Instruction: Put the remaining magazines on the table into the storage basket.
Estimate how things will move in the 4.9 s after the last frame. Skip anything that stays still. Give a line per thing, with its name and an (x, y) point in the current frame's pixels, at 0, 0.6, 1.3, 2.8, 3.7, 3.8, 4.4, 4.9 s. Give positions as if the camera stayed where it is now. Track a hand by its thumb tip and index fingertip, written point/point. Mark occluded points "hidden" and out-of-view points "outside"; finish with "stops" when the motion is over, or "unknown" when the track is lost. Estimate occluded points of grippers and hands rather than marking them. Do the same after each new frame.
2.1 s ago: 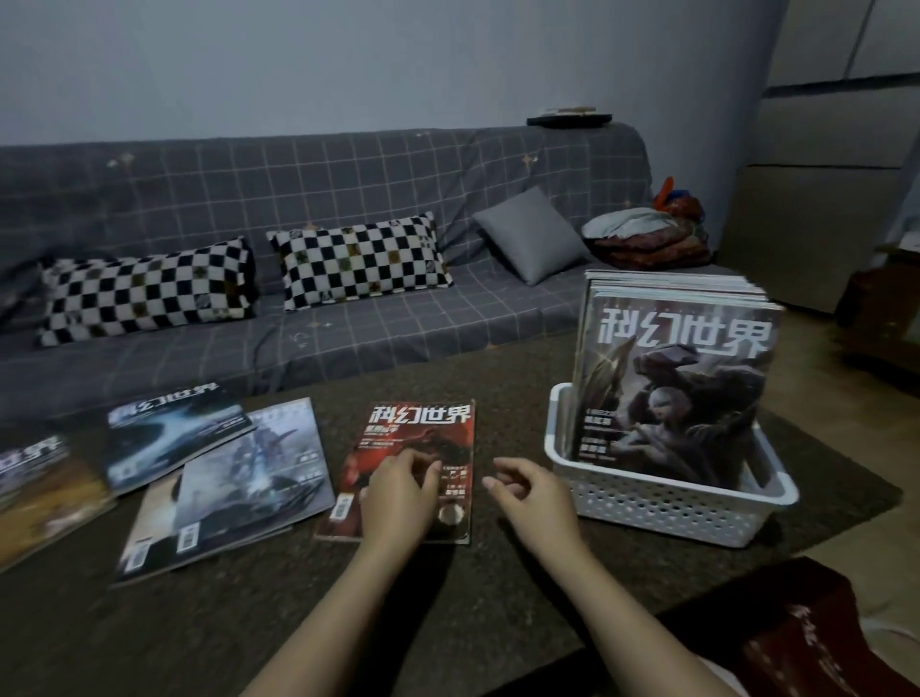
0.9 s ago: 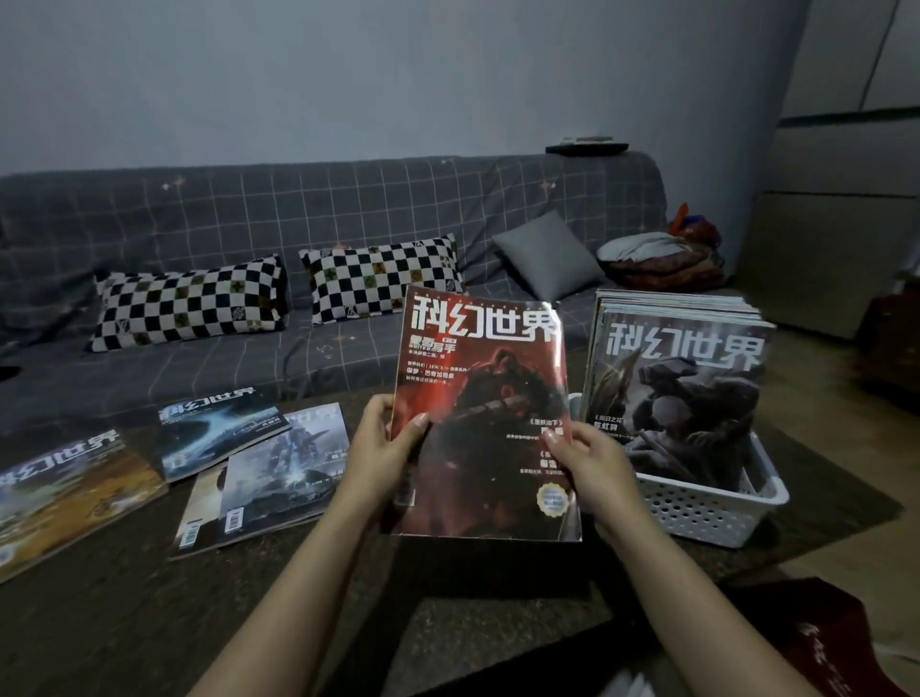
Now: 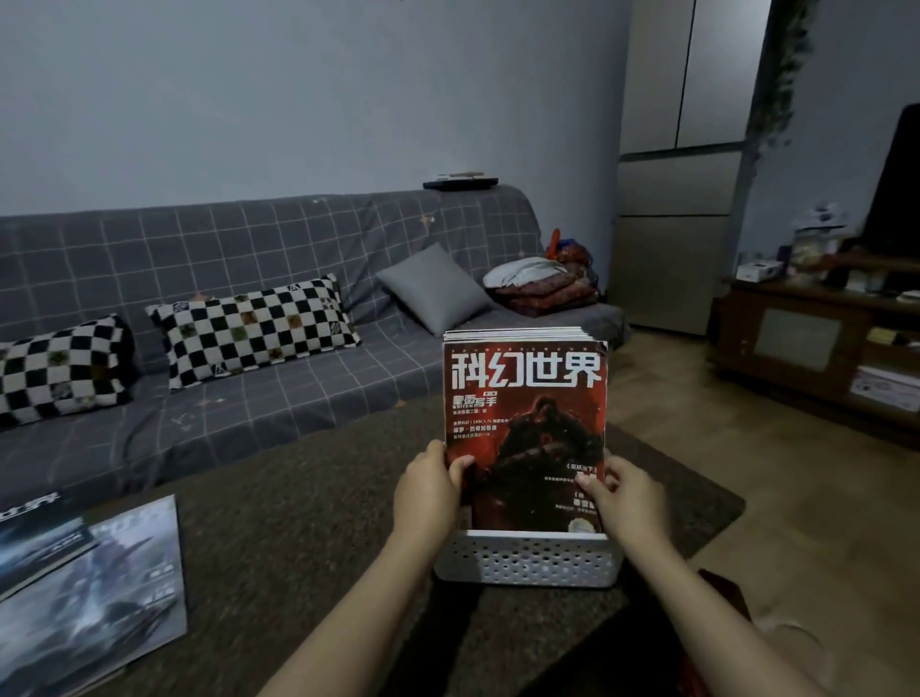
pale blue magazine with rocket cover: (79, 596) (79, 596) (79, 596) (306, 485) (530, 447) (525, 458) (531, 455) (531, 455)
left hand: (470, 448)/(459, 445) (457, 464)/(438, 465) (64, 628)/(65, 647) (216, 553)/(203, 545) (470, 487)/(444, 483) (465, 482)/(436, 473) (435, 493)/(432, 498) (124, 626)/(139, 632)
right hand: (582, 470)/(588, 466) (568, 479)/(584, 460) (157, 625)/(165, 596) (388, 523)/(400, 502) (591, 482)/(610, 488) (587, 483)/(610, 486) (534, 508)/(546, 493) (198, 626)/(210, 591)

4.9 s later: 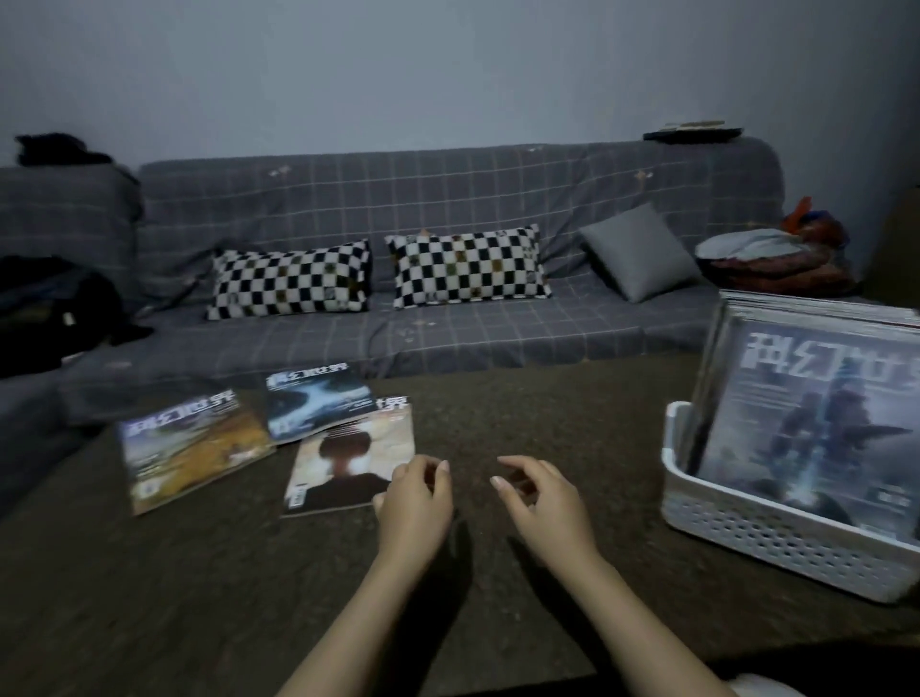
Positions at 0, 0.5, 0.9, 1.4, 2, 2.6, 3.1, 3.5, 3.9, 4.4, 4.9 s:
sepia magazine with dark sphere cover: (349, 457) (353, 459) (371, 469) (485, 464) (772, 378) (792, 425) (781, 441) (792, 436) stops
left hand: (443, 460)/(447, 469) (317, 481)/(304, 482) (322, 478)/(306, 489) (419, 479)/(414, 481) (694, 415)/(690, 404) (726, 452)/(711, 439) (713, 447)/(694, 443) (698, 416)/(680, 407) (483, 412)/(481, 405) (328, 435)/(316, 434) (295, 421)/(279, 430)
right hand: (493, 478)/(496, 457) (397, 469)/(407, 458) (411, 473)/(428, 465) (532, 483)/(543, 471) (869, 424)/(895, 408) (895, 465)/(912, 476) (881, 481)/outside (803, 450)/(819, 440) (541, 434)/(543, 419) (396, 433)/(403, 426) (358, 415)/(368, 403)

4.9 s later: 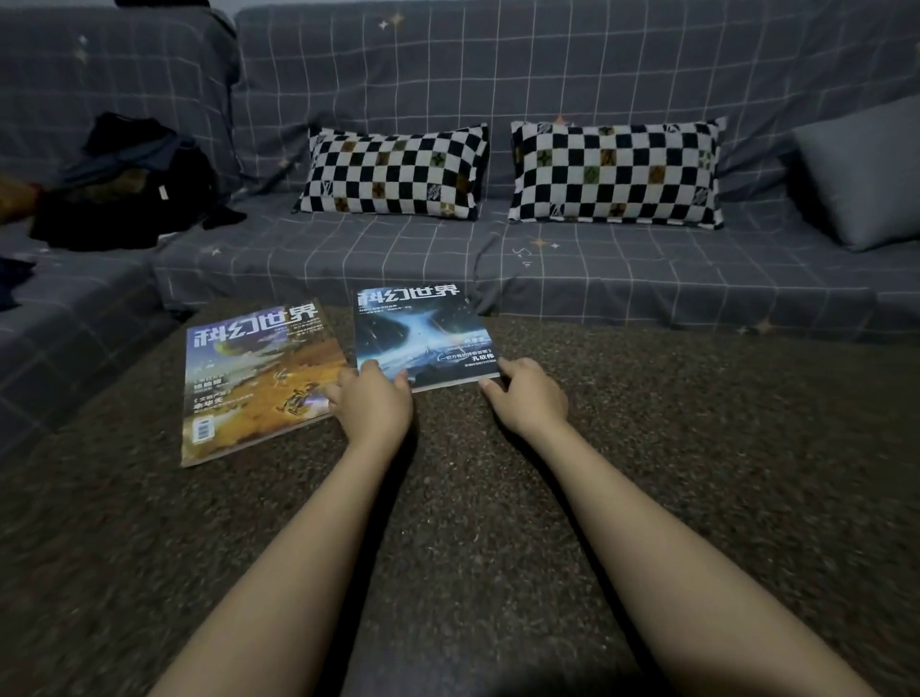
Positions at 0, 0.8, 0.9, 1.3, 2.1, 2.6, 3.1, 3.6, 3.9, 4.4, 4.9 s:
dark blue magazine with glowing beam cover: (421, 335) (541, 427) (600, 425) outside outside outside outside outside hidden hidden hidden
orange and purple magazine: (262, 377) (262, 377) (262, 377) (262, 377) (262, 377) (262, 377) (262, 377) (262, 377) (262, 377) (255, 376) (332, 405)
left hand: (397, 368)/(375, 374) (473, 534)/(462, 525) (534, 568)/(523, 551) outside outside outside outside (473, 493)/(476, 479) (290, 452)/(274, 437) (220, 417)/(193, 415) (265, 457)/(251, 441)
right hand: (484, 374)/(496, 356) (640, 513)/(637, 495) (748, 543)/(745, 517) outside unknown

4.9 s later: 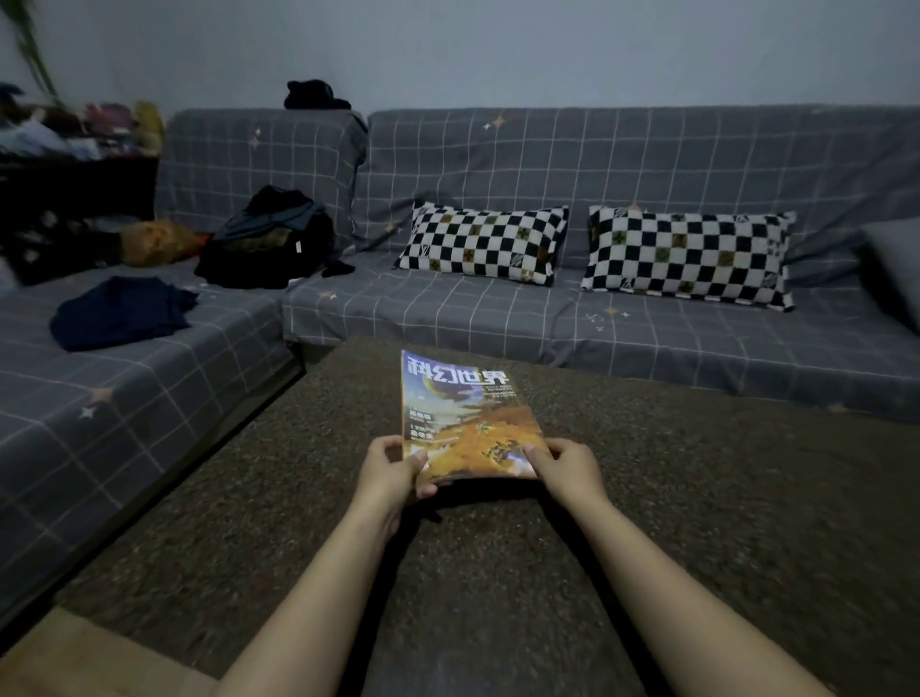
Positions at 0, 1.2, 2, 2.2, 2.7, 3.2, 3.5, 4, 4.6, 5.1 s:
orange and purple magazine: (469, 420) outside outside outside outside outside outside outside outside outside
left hand: (422, 451)/(409, 438) outside outside outside outside outside outside outside outside outside

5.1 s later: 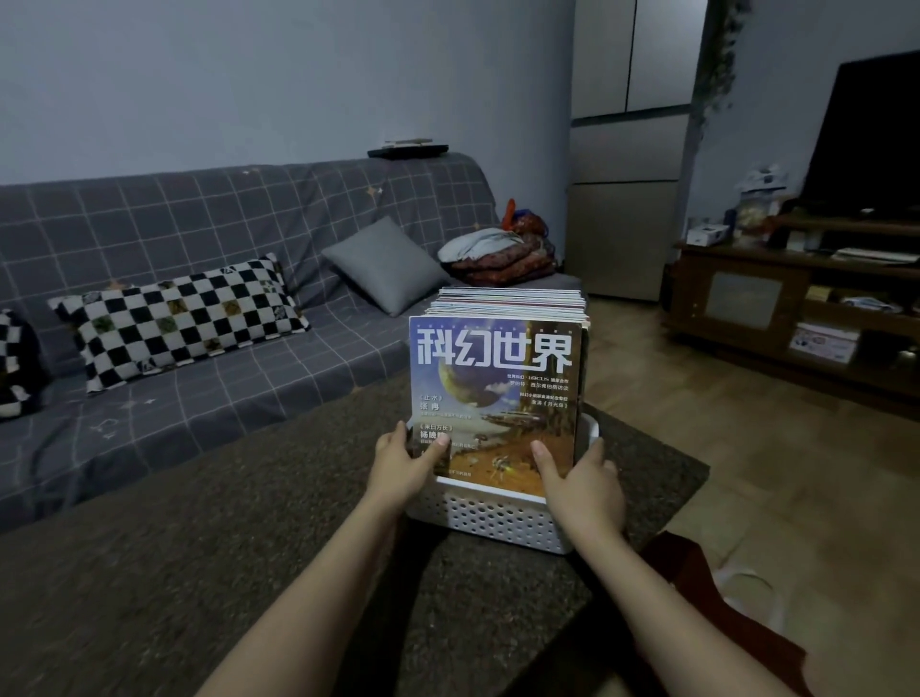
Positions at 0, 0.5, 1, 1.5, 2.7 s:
orange and purple magazine: (494, 415) (457, 361) (443, 331) (437, 318) (455, 308)
white perforated plastic basket: (490, 516) (469, 444) (459, 403) (455, 382) (467, 366)
bundle of science fiction magazines: (505, 305) (445, 276) (424, 265) (425, 261) (405, 287)
left hand: (454, 431)/(414, 425) (437, 394)/(403, 398) (426, 363)/(387, 374) (436, 346)/(395, 349) (442, 347)/(420, 350)
right hand: (540, 440)/(601, 432) (497, 369)/(521, 365) (476, 352)/(510, 345) (476, 334)/(502, 335) (493, 327)/(504, 340)

